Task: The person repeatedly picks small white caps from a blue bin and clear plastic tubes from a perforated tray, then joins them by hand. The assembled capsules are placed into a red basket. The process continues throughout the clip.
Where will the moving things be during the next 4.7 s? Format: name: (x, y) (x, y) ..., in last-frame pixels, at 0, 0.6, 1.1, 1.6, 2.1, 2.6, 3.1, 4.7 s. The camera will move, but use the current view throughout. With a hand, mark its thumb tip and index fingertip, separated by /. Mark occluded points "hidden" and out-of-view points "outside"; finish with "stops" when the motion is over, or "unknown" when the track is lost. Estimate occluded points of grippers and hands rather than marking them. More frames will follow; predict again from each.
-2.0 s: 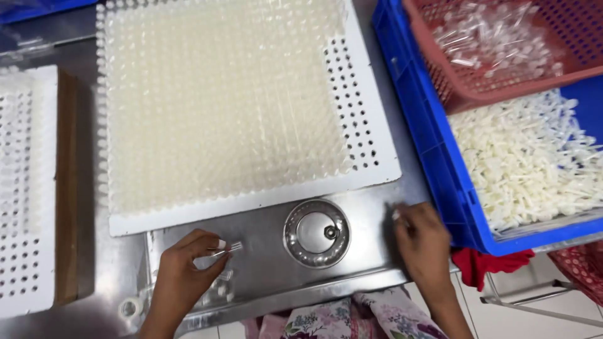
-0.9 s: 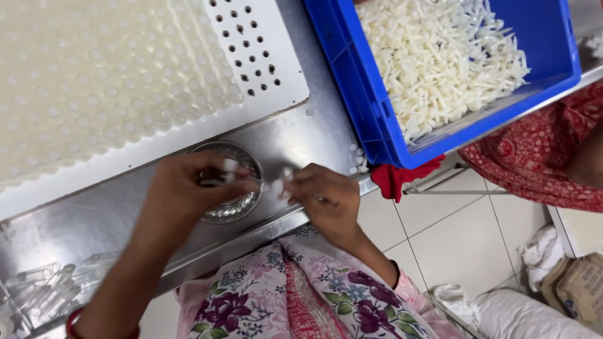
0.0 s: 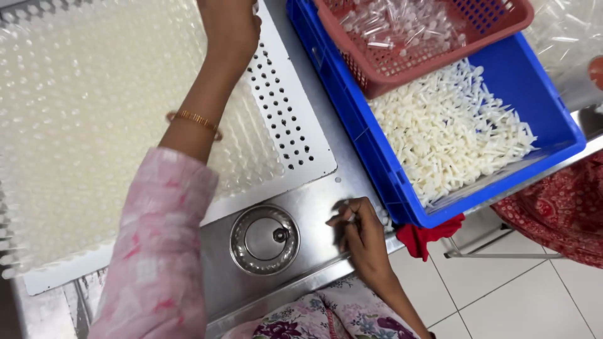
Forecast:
clear plastic tube: hidden hidden (161, 293) (265, 224) (263, 251) (283, 229) hidden hidden
small white cap: hidden (331, 219) (314, 215) (321, 210) (298, 250) (300, 227) hidden hidden
left hand: (253, 17)/(251, 8) (145, 186)/(131, 170) (170, 300)/(165, 287) (260, 230)/(264, 219) (257, 249)/(256, 241) (284, 232)/(274, 216) (267, 7)/(271, 9) (163, 283)/(159, 270)
right hand: (350, 225)/(345, 219) (338, 219)/(334, 208) (318, 215)/(321, 207) (321, 212)/(325, 207) (307, 254)/(305, 249) (334, 228)/(332, 228) (409, 163)/(409, 160) (512, 130)/(506, 129)

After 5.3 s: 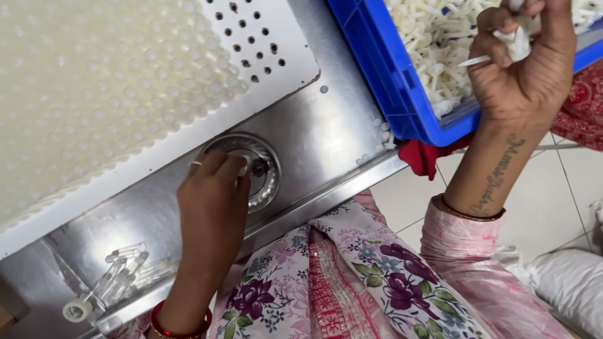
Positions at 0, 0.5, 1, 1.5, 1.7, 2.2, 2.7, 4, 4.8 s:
clear plastic tube: (243, 169) (264, 186) (275, 161) hidden hidden hidden hidden hidden hidden
handful of white caps: (511, 42) (374, 184) (348, 154) (366, 141) (363, 143) (353, 137) (345, 140) (321, 179) (362, 155)
small white cap: hidden (312, 187) (297, 158) hidden hidden hidden hidden hidden hidden
clear plastic tube: hidden hidden hidden hidden hidden (111, 285) (164, 237) (239, 196) hidden
left hand: (244, 174)/(244, 163) (257, 191)/(255, 177) (287, 162)/(272, 144) outside outside (122, 276)/(114, 271) (159, 248)/(147, 241) (253, 202)/(242, 188) outside
right hand: (561, 2)/(541, 24) (336, 185)/(335, 178) (323, 164)/(315, 150) (367, 135)/(352, 116) (365, 135)/(351, 120) (357, 130)/(346, 109) (350, 133)/(350, 130) (292, 188)/(286, 179) (360, 135)/(353, 110)

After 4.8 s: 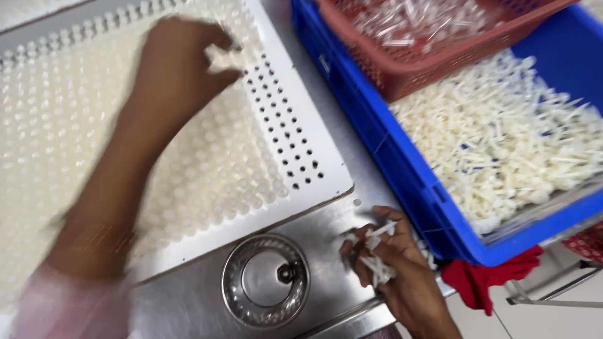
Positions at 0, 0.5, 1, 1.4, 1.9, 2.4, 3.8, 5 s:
handful of white caps: (377, 252) (356, 234) (359, 233) (357, 248) (319, 291) hidden (348, 230) (352, 231)
clear plastic tube: hidden outside outside (251, 297) (258, 296) (261, 300) hidden hidden
small white cap: hidden hidden hidden (336, 239) (308, 306) (291, 295) hidden hidden
left hand: (234, 79)/(227, 52) outside outside/(125, 323) (260, 299)/(255, 288) (257, 307)/(258, 286) (263, 309)/(260, 292) (258, 65)/(256, 41) (254, 314)/(257, 299)
right hand: (375, 234)/(367, 214) (360, 224)/(354, 221) (358, 225)/(354, 221) (350, 240)/(350, 231) (315, 309)/(318, 300) (305, 297)/(307, 294) (358, 227)/(349, 205) (360, 237)/(354, 212)

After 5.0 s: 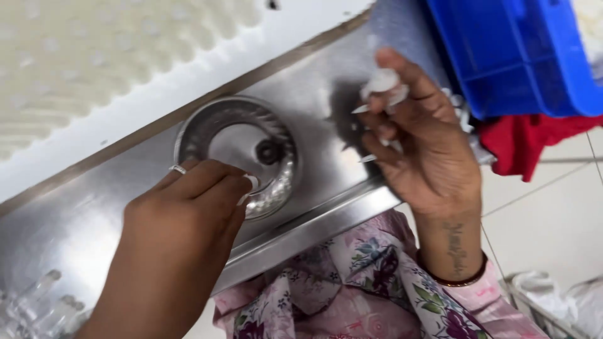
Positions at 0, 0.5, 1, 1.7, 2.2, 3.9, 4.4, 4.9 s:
handful of white caps: (384, 96) (348, 176) (381, 172) (370, 129) (386, 145) (330, 202) (384, 143) (383, 127)
clear plastic tube: (247, 188) (260, 206) (278, 189) hidden hidden hidden hidden hidden
small white cap: hidden (333, 198) (319, 180) hidden hidden hidden hidden hidden
clear plastic tube: hidden hidden hidden hidden (125, 311) (252, 232) hidden hidden
small white cap: hidden hidden hidden hidden (367, 136) (308, 228) hidden hidden
left hand: (247, 207)/(248, 190) (266, 209)/(266, 181) (289, 192)/(283, 163) (207, 15)/outside (131, 338)/(124, 311) (267, 245)/(264, 226) unknown
right hand: (396, 104)/(391, 65) (343, 196)/(347, 177) (328, 184)/(317, 164) (358, 137)/(341, 118) (380, 138)/(371, 129) (314, 234)/(316, 211) (368, 157)/(368, 133) (390, 137)/(364, 101)

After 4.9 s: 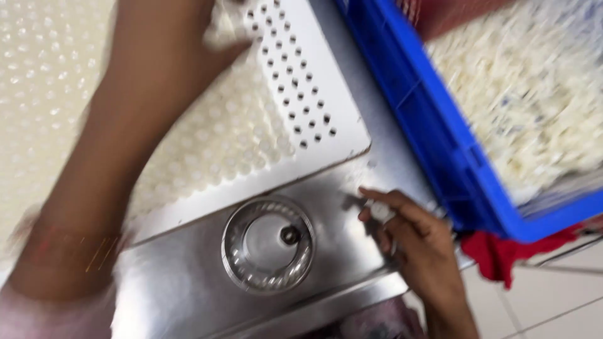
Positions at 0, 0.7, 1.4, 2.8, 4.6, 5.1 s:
handful of white caps: (379, 213) (398, 217) (376, 227) hidden hidden (415, 195)
clear plastic tube: hidden outside (253, 293) (277, 289) hidden hidden
small white cap: hidden (386, 211) (349, 222) (319, 289) hidden hidden
left hand: (251, 45)/(231, 5) outside (257, 312)/(262, 284) (287, 306)/(276, 291) outside outside/(147, 337)
right hand: (385, 221)/(364, 193) (398, 210)/(388, 200) (354, 227)/(352, 208) (327, 295)/(331, 285) unknown

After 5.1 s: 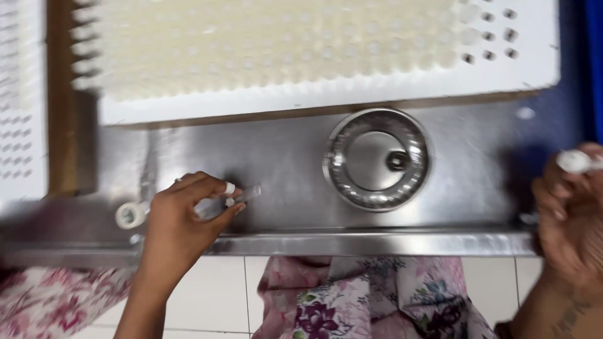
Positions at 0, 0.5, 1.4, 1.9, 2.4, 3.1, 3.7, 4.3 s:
handful of white caps: (580, 162) (600, 166) hidden hidden (535, 179) (486, 175) (454, 173) (488, 188)
clear plastic tube: (244, 196) (395, 169) (383, 202) hidden hidden hidden hidden hidden
small white cap: (571, 162) (563, 168) (446, 210) hidden hidden hidden hidden hidden
clear plastic tube: hidden hidden hidden hidden hidden (212, 186) (313, 166) (408, 160)
left hand: (239, 206)/(235, 189) (376, 183)/(392, 172) (378, 219)/(382, 199) outside unknown
right hand: outside/(591, 178) (601, 161)/outside (445, 233)/(468, 218) (528, 198)/(525, 167) (543, 183)/(568, 136) (456, 167)/(462, 158) (442, 171)/(459, 174) (481, 197)/(498, 184)

